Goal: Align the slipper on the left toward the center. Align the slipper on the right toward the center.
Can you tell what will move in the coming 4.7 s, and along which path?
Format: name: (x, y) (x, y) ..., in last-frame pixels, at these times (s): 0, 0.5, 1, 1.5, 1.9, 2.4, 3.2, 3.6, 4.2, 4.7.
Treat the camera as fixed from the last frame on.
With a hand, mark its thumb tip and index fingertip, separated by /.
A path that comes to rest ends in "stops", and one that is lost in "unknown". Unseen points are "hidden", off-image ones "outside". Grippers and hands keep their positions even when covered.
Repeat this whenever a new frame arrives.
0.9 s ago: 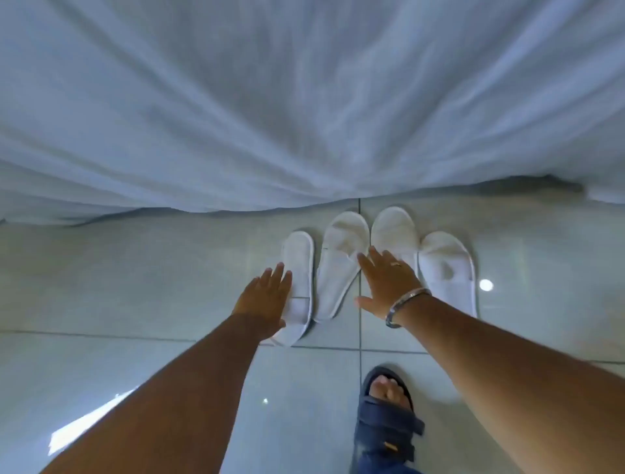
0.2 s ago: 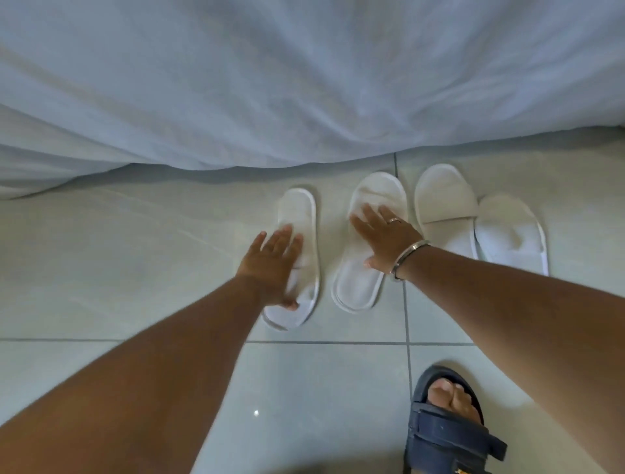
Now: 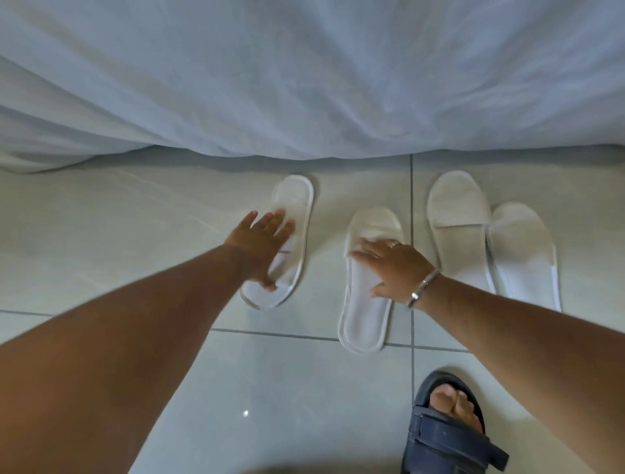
white open-toe slipper: (281, 241) (277, 248) (258, 251) (257, 250) (269, 250) (268, 267) (264, 259) (264, 253) stops
white open-toe slipper: (370, 280) (339, 345) (207, 352) (160, 233) (189, 249) (216, 270) (212, 257) stops
white open-toe slipper: (461, 235) (461, 235) (461, 235) (461, 235) (461, 235) (461, 235) (461, 235) (461, 235) (464, 239) (519, 239)
white open-toe slipper: (525, 264) (525, 264) (525, 264) (525, 264) (525, 264) (525, 264) (525, 264) (525, 264) (519, 276) (548, 284)
left hand: (278, 288)/(290, 216) (277, 288)/(274, 236) (156, 274)/(157, 241) (178, 293)/(168, 255) (207, 295)/(200, 259) (225, 324)/(219, 278) (223, 309)/(214, 261) (355, 282)/(338, 229) (483, 274)/(475, 231) (507, 264)/(535, 231)
right hand: (371, 294)/(351, 251) (389, 393)/(362, 320) (208, 389)/(221, 361) (235, 281)/(241, 244) (267, 307)/(269, 266) (268, 326)/(268, 286) (255, 312)/(261, 266) (480, 319)/(476, 259) (518, 282)/(526, 241) (562, 289)/(583, 257)

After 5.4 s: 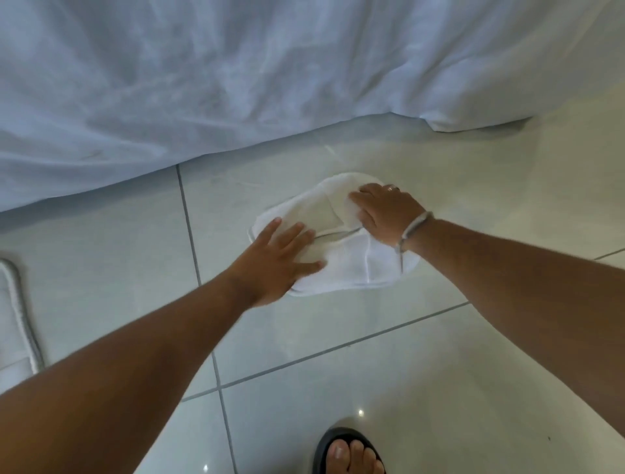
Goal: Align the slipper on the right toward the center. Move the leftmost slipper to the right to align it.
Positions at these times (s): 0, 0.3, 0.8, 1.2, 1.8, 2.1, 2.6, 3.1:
white open-toe slipper: (317, 208) (347, 209) (416, 225) (413, 243) (423, 248) (425, 240) (416, 238) hidden
white open-toe slipper: (347, 264) (307, 267) (327, 234) (362, 247) (374, 259) (373, 255) (365, 261) hidden
left hand: (285, 275)/(310, 258) (319, 280)/(310, 241) (363, 258)/(335, 219) (393, 298)/(370, 236) (402, 310)/(382, 245) (401, 306)/(383, 241) (260, 317)/(236, 253) outside
right hand: (366, 218)/(358, 202) (380, 251)/(373, 227) (422, 269)/(419, 244) (425, 296)/(419, 268) (427, 295)/(425, 268) (424, 287)/(423, 257) (344, 276)/(342, 233) outside

